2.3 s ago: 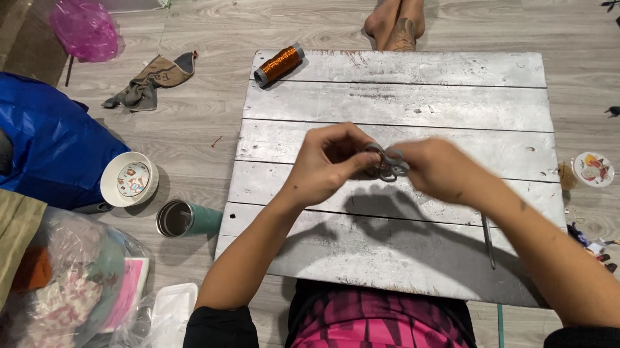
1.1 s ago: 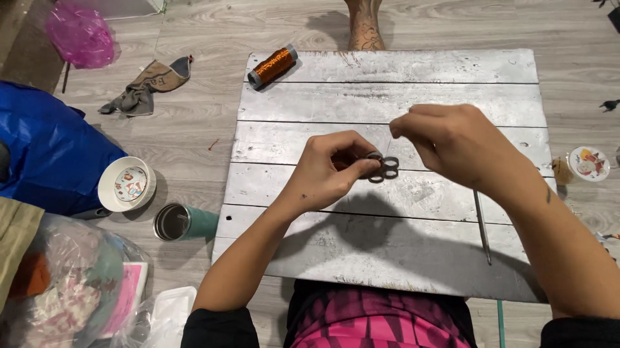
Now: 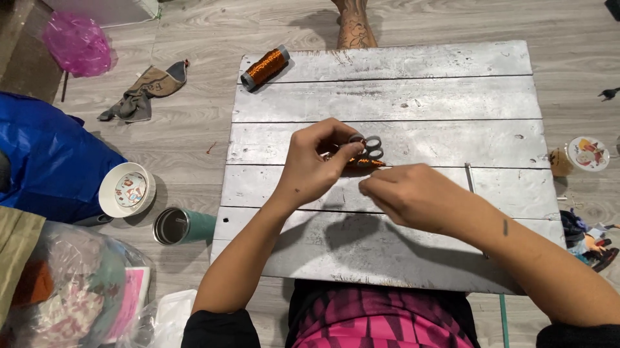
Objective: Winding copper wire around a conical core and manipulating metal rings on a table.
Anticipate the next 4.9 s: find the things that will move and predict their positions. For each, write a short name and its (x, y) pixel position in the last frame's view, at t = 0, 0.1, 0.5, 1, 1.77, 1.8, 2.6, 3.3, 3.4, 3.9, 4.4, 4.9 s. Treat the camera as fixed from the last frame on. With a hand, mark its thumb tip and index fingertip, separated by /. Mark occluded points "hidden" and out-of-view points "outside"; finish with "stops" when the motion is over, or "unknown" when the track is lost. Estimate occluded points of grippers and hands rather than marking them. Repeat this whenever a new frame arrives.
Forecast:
flower-shaped cluster of gray rings: (362, 149) (366, 158) (371, 178) (356, 139) (320, 113) (319, 113) (318, 111) (333, 116) (336, 119) (331, 114) (332, 121) (351, 133)
thin copper wire strand: hidden hidden hidden hidden (354, 142) (354, 142) (366, 141) (379, 140) (379, 141) (382, 145) (391, 140) (390, 142)
left hand: (359, 146)/(360, 139) (364, 153)/(367, 146) (367, 174)/(374, 168) (349, 138)/(347, 130) (304, 110)/(301, 109) (304, 109)/(301, 109) (299, 106)/(299, 109) (317, 113)/(315, 113) (324, 113)/(321, 111) (318, 111)/(317, 110) (316, 114)/(314, 109) (344, 124)/(340, 122)
right hand: (371, 191)/(374, 193) (382, 174)/(384, 179) (392, 144)/(401, 151) (357, 187)/(359, 190) (381, 160)/(367, 159) (383, 160)/(368, 160) (419, 151)/(380, 139) (390, 168)/(393, 131) (389, 171)/(398, 139) (386, 152)/(390, 138) (400, 136)/(395, 135) (391, 140)/(389, 148)

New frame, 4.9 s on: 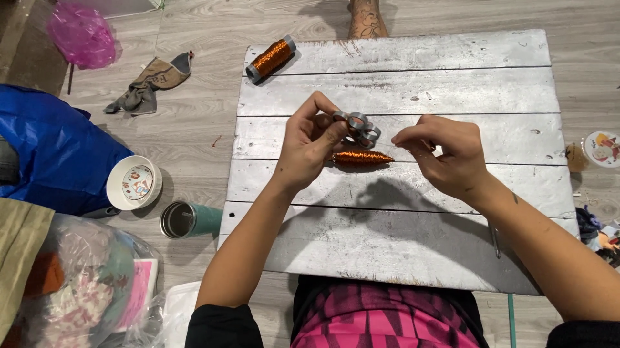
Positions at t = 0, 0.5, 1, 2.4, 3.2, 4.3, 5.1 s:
flower-shaped cluster of gray rings: (356, 128) (375, 141) (361, 129) (372, 134) (371, 131) (375, 133) (380, 139)
thin copper wire strand: (398, 137) (398, 140) (397, 142) hidden hidden (412, 150) (421, 153)
left hand: (349, 118)/(346, 115) (372, 132)/(370, 129) (352, 120)/(350, 120) (361, 124)/(359, 126) (362, 123)/(360, 122) (369, 144)/(355, 135) (371, 151)/(358, 140)
right hand: (399, 135)/(397, 143) (402, 144)/(397, 153) (411, 135)/(409, 136) (399, 145)/(396, 151) (388, 164)/(375, 175) (443, 144)/(435, 154) (421, 179)/(428, 169)

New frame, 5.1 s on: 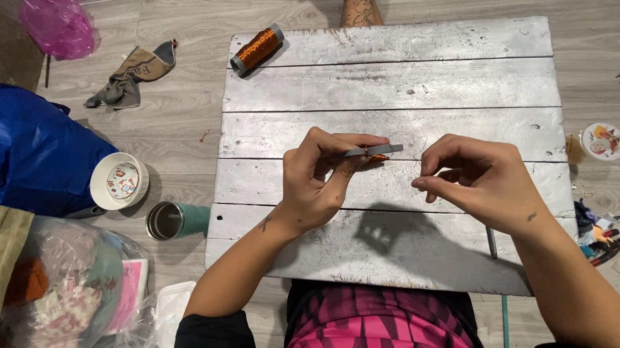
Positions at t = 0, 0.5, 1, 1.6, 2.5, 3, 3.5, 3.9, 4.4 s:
flower-shaped cluster of gray rings: (373, 150) (370, 149) (372, 149) (362, 135) (363, 133) (367, 136) (368, 138) (373, 142) (345, 122)
thin copper wire strand: (418, 159) (412, 154) hidden hidden hidden hidden hidden hidden (400, 135)
left hand: (363, 162)/(348, 153) (361, 160)/(346, 151) (362, 160)/(347, 151) (354, 144)/(345, 135) (355, 140)/(342, 134) (358, 145)/(343, 139) (360, 146)/(344, 140) (365, 151)/(354, 139) (336, 123)/(324, 118)
right hand: (419, 189)/(425, 177) (417, 183)/(425, 159) (435, 147)/(422, 144) (441, 150)/(438, 157) (441, 149)/(437, 157) (438, 151)/(429, 153) (439, 140)/(421, 147) (438, 141)/(436, 172) (437, 147)/(431, 132)

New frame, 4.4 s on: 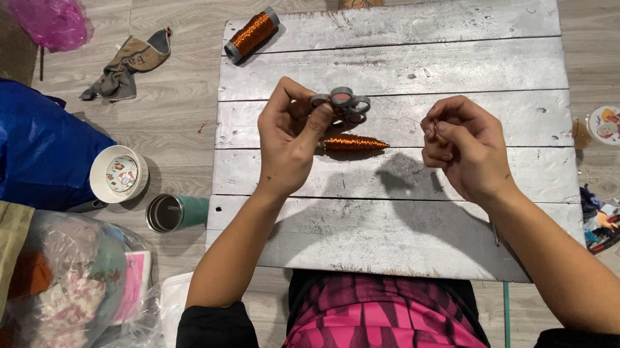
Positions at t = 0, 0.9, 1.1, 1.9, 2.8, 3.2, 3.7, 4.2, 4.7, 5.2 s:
flower-shaped cluster of gray rings: (340, 107) (309, 87) (304, 83) (335, 105) (300, 98) (248, 70) (329, 109) (334, 117) (333, 94) (328, 89)
thin copper wire strand: (399, 121) (384, 109) (382, 110) (394, 130) (357, 131) (336, 117) (348, 123) (362, 130) (377, 138) (373, 138)
left hand: (331, 109)/(318, 104) (295, 91)/(285, 89) (290, 89)/(280, 86) (322, 103)/(314, 98) (280, 96)/(277, 88) (230, 74)/(230, 57) (308, 104)/(306, 99) (314, 108)/(309, 104) (313, 90)/(310, 92) (320, 89)/(310, 93)
right hand: (438, 132)/(432, 116) (433, 126)/(421, 117) (426, 133)/(422, 119) (440, 144)/(422, 142) (397, 152)/(407, 152) (408, 156)/(404, 149) (389, 162)/(386, 112) (401, 154)/(391, 154) (401, 158)/(400, 157) (403, 160)/(396, 159)

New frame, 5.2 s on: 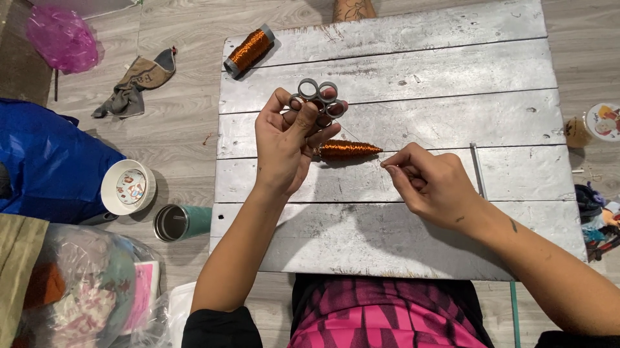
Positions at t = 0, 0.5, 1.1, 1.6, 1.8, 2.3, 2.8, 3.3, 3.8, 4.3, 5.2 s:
flower-shaped cluster of gray rings: (317, 102) (317, 102) (314, 103) (315, 124) (300, 176) (302, 208) hidden hidden hidden hidden hidden
thin copper wire strand: (363, 145) (364, 146) (365, 148) hidden hidden hidden hidden (366, 205) (362, 208) (357, 206) (357, 206)
left hand: (309, 102)/(301, 106) (310, 101)/(299, 106) (305, 102)/(294, 108) (316, 129)/(291, 137) (316, 182)/(285, 187) (312, 208)/(301, 193) (349, 213)/(358, 200) (354, 205)/(351, 206) (350, 204)/(350, 211) (349, 206)/(349, 213) (349, 213)/(349, 209)
right hand: (392, 165)/(386, 165) (393, 163)/(387, 165) (394, 163)/(389, 165) (399, 182)/(395, 179) (384, 214)/(378, 213) (380, 222)/(380, 222) (383, 218)/(382, 216) (385, 211)/(380, 209) (375, 210)/(373, 210) (367, 203)/(365, 203) (360, 200)/(359, 202)

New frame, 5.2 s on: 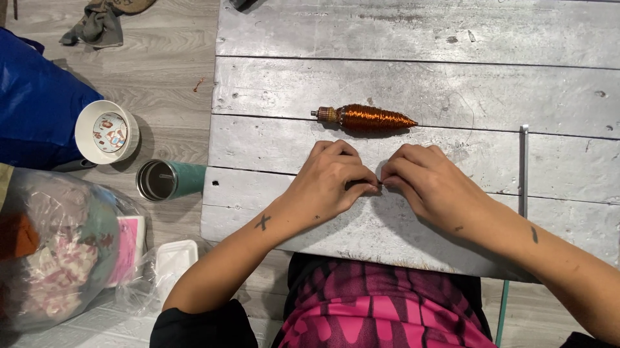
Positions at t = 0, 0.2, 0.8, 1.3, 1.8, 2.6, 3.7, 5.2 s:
flower-shaped cluster of gray rings: hidden hidden hidden hidden (330, 175) (328, 154) (274, 58) (271, 94)
thin copper wire strand: (381, 183) (374, 183) (397, 199) (377, 190) (358, 181) hidden (381, 88) (352, 73)
left hand: (370, 189)/(371, 185) (368, 188)/(371, 185) (369, 188)/(374, 187) (371, 189)/(372, 183) (329, 197)/(310, 143) (340, 171)/(321, 124) (294, 75)/(297, 59) (292, 115)/(288, 94)
right hand: (386, 177)/(385, 179) (381, 182)/(382, 183) (417, 221)/(417, 219) (408, 209)/(404, 179) (369, 195)/(371, 180) (372, 174)/(376, 179) (423, 164)/(428, 148) (344, 144)/(387, 69)

